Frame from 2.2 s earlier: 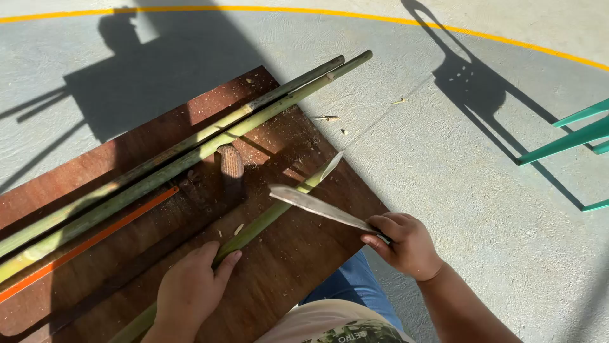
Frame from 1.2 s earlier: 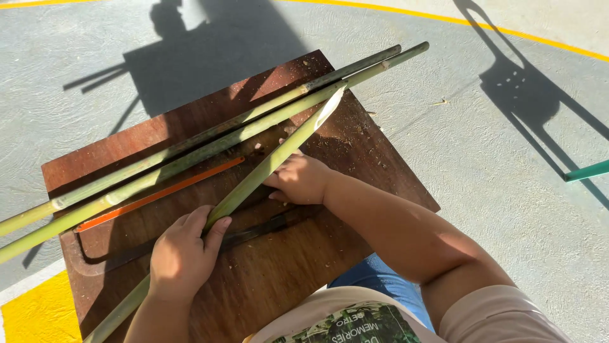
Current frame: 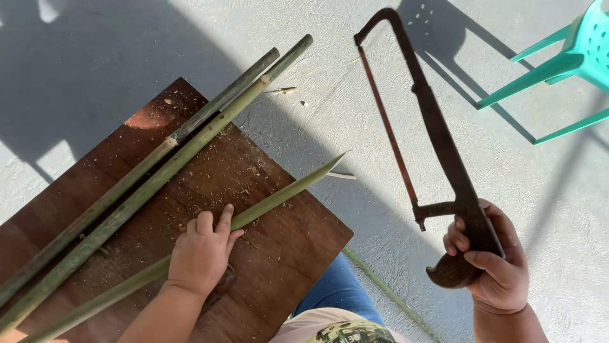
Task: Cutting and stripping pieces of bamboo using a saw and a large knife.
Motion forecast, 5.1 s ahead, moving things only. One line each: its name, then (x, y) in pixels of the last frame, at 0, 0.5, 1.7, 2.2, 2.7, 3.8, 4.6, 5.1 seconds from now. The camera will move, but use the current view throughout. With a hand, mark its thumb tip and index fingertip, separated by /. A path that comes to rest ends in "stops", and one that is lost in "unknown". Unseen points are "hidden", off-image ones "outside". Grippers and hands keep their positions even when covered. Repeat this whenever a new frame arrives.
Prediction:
hacksaw with orange blade: (428, 152) (383, 202) (356, 223) (357, 221) (356, 218) (353, 216) (352, 215) (343, 208)
green bamboo stick with pointed tip: (186, 255) (162, 260) (174, 251) stops
left hand: (240, 234)/(228, 208) (228, 227)/(219, 203) (291, 180)/(284, 163) (291, 181)/(284, 165) stops
right hand: (472, 257)/(472, 204) (485, 334)/(461, 275) (415, 336)/(412, 292) (415, 334)/(410, 288) (417, 335)/(412, 288) (414, 332)/(408, 287) (416, 329)/(409, 286) (402, 323)/(398, 279)

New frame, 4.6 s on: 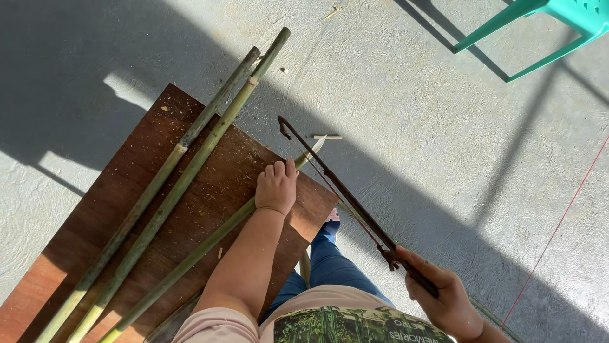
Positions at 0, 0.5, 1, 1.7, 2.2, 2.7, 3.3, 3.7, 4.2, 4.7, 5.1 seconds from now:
hacksaw with orange blade: (352, 204) (344, 198) (330, 185) (339, 200) (346, 204) (341, 203) (333, 190) (329, 187) (331, 185) stops
green bamboo stick with pointed tip: (211, 240) (210, 239) (214, 239) (211, 245) (211, 245) (210, 248) (210, 252) (203, 253) (193, 251) stops
pair of long green bamboo poles: (167, 187) (167, 187) (167, 187) (167, 187) (167, 187) (167, 187) (167, 187) (167, 187) (167, 187) (147, 195) (144, 191)
left hand: (295, 172)/(288, 161) (294, 172)/(286, 160) (293, 174)/(286, 162) (293, 176)/(285, 165) (293, 175)/(284, 164) (292, 176)/(283, 166) (293, 174)/(284, 164) (294, 174)/(282, 155) (214, 229)/(188, 225) (138, 240)/(112, 221) (134, 241)/(109, 213)
right hand: (408, 280)/(401, 249) (398, 276)/(393, 243) (380, 258)/(374, 228) (397, 276)/(387, 248) (407, 282)/(398, 249) (402, 281)/(392, 250) (384, 252)/(373, 218) (380, 258)/(369, 226) stops

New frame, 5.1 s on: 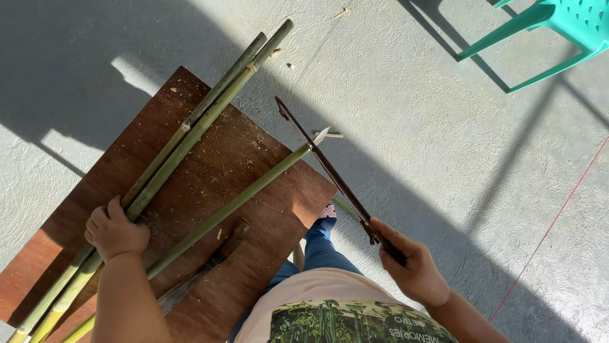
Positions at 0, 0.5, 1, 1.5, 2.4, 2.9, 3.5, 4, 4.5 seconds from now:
green bamboo stick with pointed tip: (195, 235) (195, 235) (195, 235) (205, 236) (204, 232) (189, 291) stops
pair of long green bamboo poles: (154, 177) (157, 180) (159, 181) (167, 181) (167, 181) (160, 201) (56, 115) (33, 291) outside
left hand: (138, 227)/(115, 198) (139, 230)/(120, 210) (146, 234)/(121, 190) (286, 178)/(273, 161) (305, 168)/(300, 150) (209, 175)/(187, 152) (77, 146)/(33, 120) unknown
right hand: (381, 253)/(375, 221) (383, 254)/(377, 222) (384, 254)/(377, 222) (384, 253)/(378, 221) (395, 246)/(388, 212) (392, 250)/(386, 214) (386, 244)/(379, 211) stops

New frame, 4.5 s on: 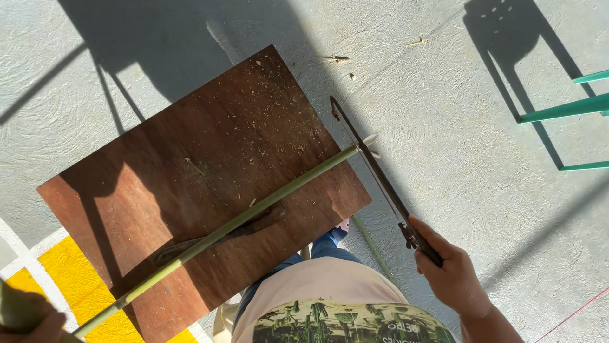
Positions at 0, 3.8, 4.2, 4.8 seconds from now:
hacksaw with orange blade: (383, 181) (396, 187) (397, 195) (389, 196)
right hand: (417, 256)/(415, 219) (431, 263)/(425, 226) (429, 268)/(423, 230) (423, 270)/(414, 232)

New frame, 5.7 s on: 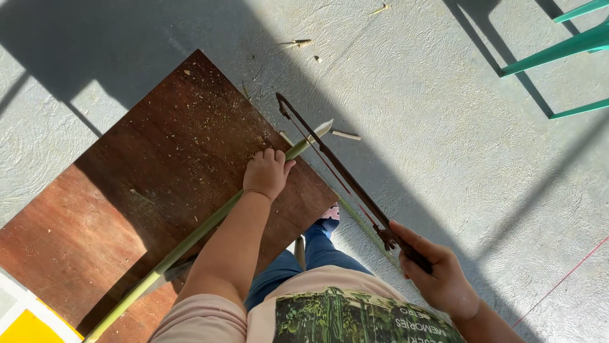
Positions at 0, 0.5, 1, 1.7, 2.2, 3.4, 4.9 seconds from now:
hacksaw with orange blade: (348, 183) (353, 191) (343, 183) (343, 185) (333, 184) (350, 180) (321, 184)
green bamboo stick with pointed tip: (202, 230) (174, 225) (188, 228) (185, 222) (183, 228) (152, 254) (152, 235)
left hand: (292, 164)/(276, 164) (290, 166)/(273, 164) (291, 162)/(273, 166) (290, 160)/(273, 163) (290, 159)/(275, 156) (283, 161)/(268, 158) (274, 154)/(263, 155)
right hand: (403, 262)/(396, 228) (410, 273)/(403, 236) (400, 265)/(392, 227) (391, 274)/(392, 238) (375, 268)/(375, 231) (400, 259)/(406, 226) (359, 261)/(363, 239)

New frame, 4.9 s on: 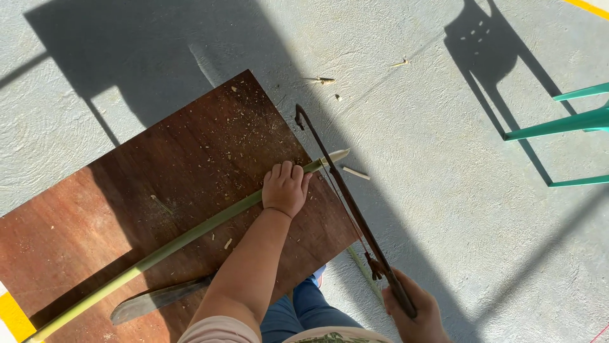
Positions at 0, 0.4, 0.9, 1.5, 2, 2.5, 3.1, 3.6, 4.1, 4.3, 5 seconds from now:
hacksaw with orange blade: (350, 210) (351, 218) (357, 218) (360, 218) (355, 224) (362, 227) (362, 228) (361, 232) (360, 221) (352, 205) (355, 210)
left hand: (308, 174)/(296, 174) (308, 174)/(295, 176) (306, 175)/(293, 175) (274, 188)/(263, 179) (295, 180)/(276, 181) (306, 181)/(293, 174) (305, 178)/(295, 170) (303, 179)/(297, 166) stops
right hand: (385, 293)/(388, 271) (387, 305)/(392, 281) (395, 309)/(397, 284) (404, 308)/(402, 283) (398, 315)/(402, 288) (405, 314)/(407, 293) (401, 316)/(404, 294) (403, 322)/(406, 295) (400, 306)/(402, 280) (393, 291)/(393, 264) (397, 300)/(396, 270)

